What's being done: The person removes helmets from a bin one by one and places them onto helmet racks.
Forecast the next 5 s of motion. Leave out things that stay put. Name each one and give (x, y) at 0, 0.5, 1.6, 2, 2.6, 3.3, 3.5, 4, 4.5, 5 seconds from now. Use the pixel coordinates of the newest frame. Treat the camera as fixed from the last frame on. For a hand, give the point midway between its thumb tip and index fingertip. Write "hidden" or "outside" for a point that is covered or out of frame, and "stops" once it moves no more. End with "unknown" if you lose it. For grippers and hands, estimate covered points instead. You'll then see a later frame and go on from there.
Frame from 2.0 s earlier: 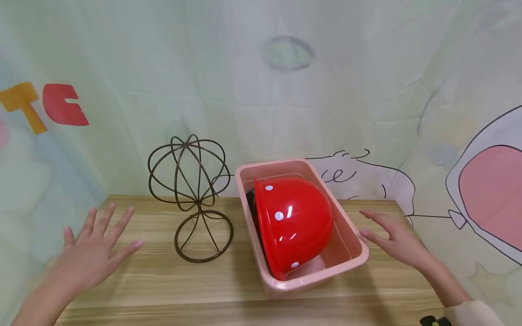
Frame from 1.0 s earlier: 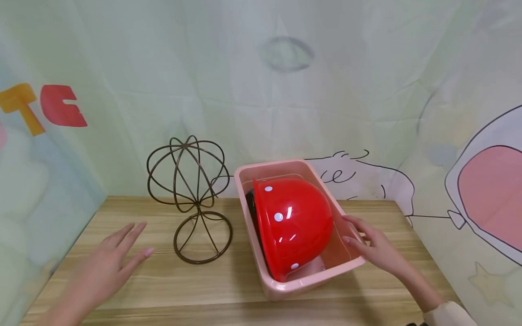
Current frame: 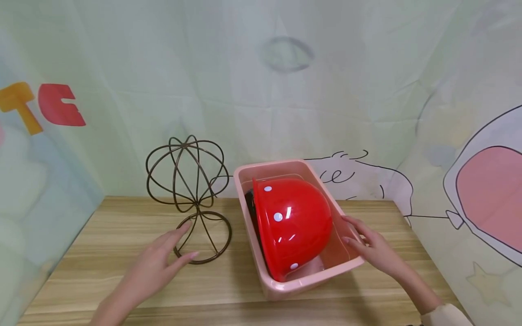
left hand: (187, 235) (204, 230) (245, 221) (254, 218) (257, 218) (259, 219) (261, 219) (260, 220) (254, 218) (254, 219)

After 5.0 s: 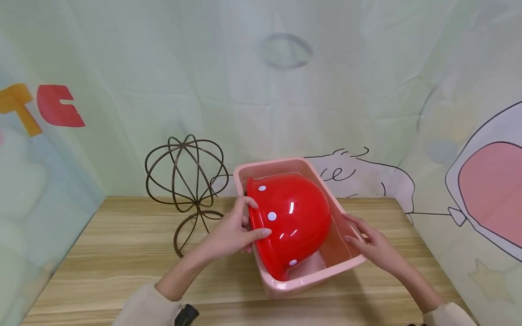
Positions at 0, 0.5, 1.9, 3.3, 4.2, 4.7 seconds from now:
left hand: (254, 219) (251, 214) (247, 211) (244, 206) (239, 210) (235, 208)

